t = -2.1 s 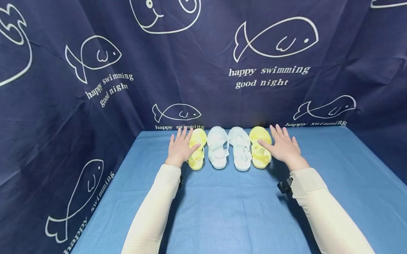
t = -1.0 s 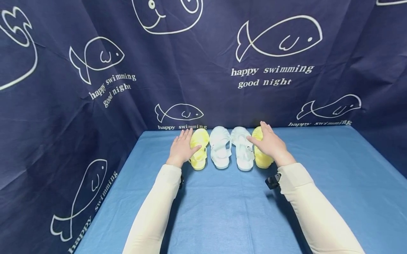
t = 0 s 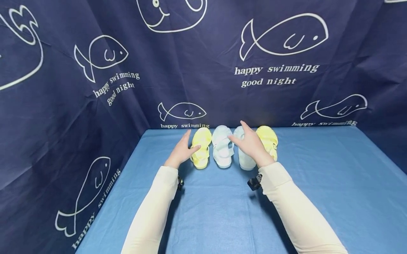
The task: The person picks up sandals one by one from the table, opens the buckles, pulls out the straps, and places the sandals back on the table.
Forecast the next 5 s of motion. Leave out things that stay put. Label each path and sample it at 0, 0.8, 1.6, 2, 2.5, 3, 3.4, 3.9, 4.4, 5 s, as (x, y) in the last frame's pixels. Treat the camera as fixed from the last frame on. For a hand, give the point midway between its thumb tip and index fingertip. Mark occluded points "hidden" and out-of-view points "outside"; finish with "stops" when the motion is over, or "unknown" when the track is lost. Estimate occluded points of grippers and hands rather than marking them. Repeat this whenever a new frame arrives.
yellow sandal: (202, 147) (202, 147) (202, 147) (202, 147) (202, 147) (201, 147) (201, 147) (199, 149) (198, 154) (198, 163)
left hand: (199, 138) (196, 141) (196, 145) (196, 146) (196, 147) (196, 148) (198, 149) (196, 151) (195, 157) (194, 166)
right hand: (240, 128) (223, 133) (214, 138) (210, 140) (210, 145) (210, 149) (208, 151) (206, 154) (206, 159) (206, 169)

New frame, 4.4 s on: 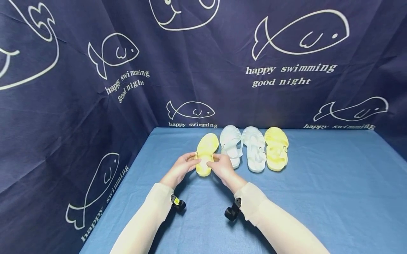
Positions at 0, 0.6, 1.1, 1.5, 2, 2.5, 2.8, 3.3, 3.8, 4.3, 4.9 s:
yellow sandal: (206, 154) (205, 163) (206, 168) (206, 170) stops
left hand: (203, 156) (202, 166) (202, 172) (203, 175) (202, 176) stops
right hand: (214, 159) (214, 169) (214, 175) (215, 179) (215, 179) (217, 174) (216, 167) (206, 161) (199, 165) (199, 168) (201, 172)

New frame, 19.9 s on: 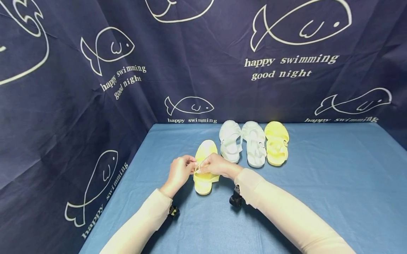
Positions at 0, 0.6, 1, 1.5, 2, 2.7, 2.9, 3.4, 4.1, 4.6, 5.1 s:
left hand: (200, 163) (200, 161) (199, 161) (192, 169) (195, 176) (199, 169) stops

